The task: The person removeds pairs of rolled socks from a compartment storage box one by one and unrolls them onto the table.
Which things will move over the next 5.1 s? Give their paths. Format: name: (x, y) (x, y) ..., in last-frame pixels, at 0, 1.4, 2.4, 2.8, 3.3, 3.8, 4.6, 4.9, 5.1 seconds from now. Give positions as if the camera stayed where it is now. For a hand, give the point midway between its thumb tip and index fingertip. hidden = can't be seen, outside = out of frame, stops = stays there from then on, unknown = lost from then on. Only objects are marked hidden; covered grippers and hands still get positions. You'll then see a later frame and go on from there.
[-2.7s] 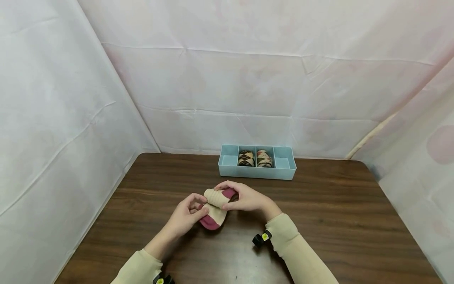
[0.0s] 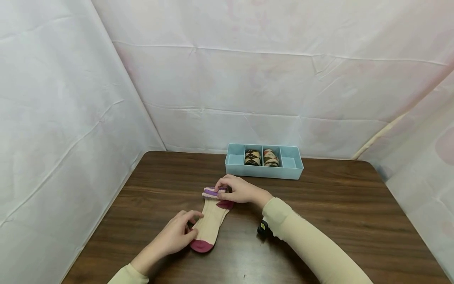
left hand: (199, 227) (201, 233) stops
right hand: (216, 196) (217, 190) (216, 186) (217, 182) (217, 185) (216, 176) (216, 182) (218, 185) (218, 186)

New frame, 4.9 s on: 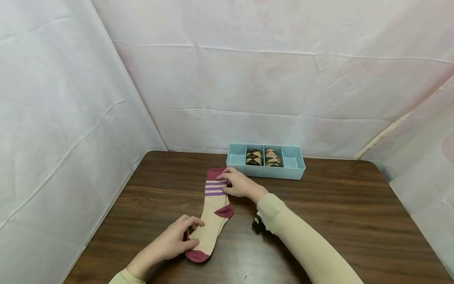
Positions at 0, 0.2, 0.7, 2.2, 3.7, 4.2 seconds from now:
cream sock with purple stripes: (212, 214) (212, 214) (211, 215) (193, 206) (190, 211) (190, 211)
left hand: (200, 236) (200, 236) (201, 241) (174, 236) (173, 239) (179, 220)
right hand: (218, 185) (219, 186) (218, 188) (203, 170) (201, 180) (210, 180)

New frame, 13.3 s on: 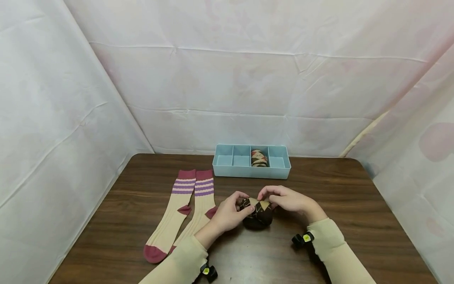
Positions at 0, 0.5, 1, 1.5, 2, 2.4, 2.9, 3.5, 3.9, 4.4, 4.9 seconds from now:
brown argyle sock: (257, 213) (256, 212) (259, 214) (260, 218) (262, 215) (264, 214) (264, 218) (267, 219) stops
left hand: (250, 204) (251, 204) (252, 209) (251, 216) (254, 218) (258, 220) (258, 228) (258, 233) (259, 234) (260, 237) (261, 238)
right hand: (264, 201) (261, 211) (263, 208) (264, 206) (265, 201) (269, 194) (269, 202) (271, 191) (269, 198) (273, 190) (271, 193)

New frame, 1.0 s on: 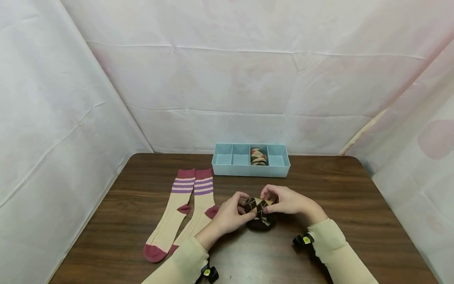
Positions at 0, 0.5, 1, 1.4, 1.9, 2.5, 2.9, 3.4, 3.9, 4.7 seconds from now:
brown argyle sock: (259, 212) (260, 216) (262, 214) (263, 213) (264, 217) (267, 218) stops
left hand: (252, 207) (250, 215) (253, 216) (257, 219) (258, 226) (258, 231) (259, 233) (260, 235) (260, 236) (261, 239)
right hand: (263, 206) (263, 204) (265, 199) (268, 193) (268, 201) (271, 190) (269, 196) (272, 188) (271, 191) (274, 185)

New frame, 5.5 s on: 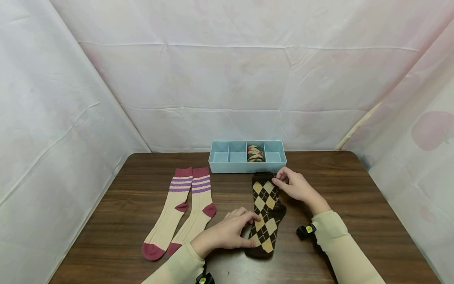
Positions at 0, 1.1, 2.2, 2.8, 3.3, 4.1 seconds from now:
brown argyle sock: (266, 214) (260, 216) (260, 217) (259, 218) (256, 212) (232, 215)
left hand: (259, 235) (251, 240) (247, 251) (246, 249) (239, 243) (221, 243)
right hand: (275, 181) (262, 185) (260, 188) (260, 190) (259, 182) (235, 187)

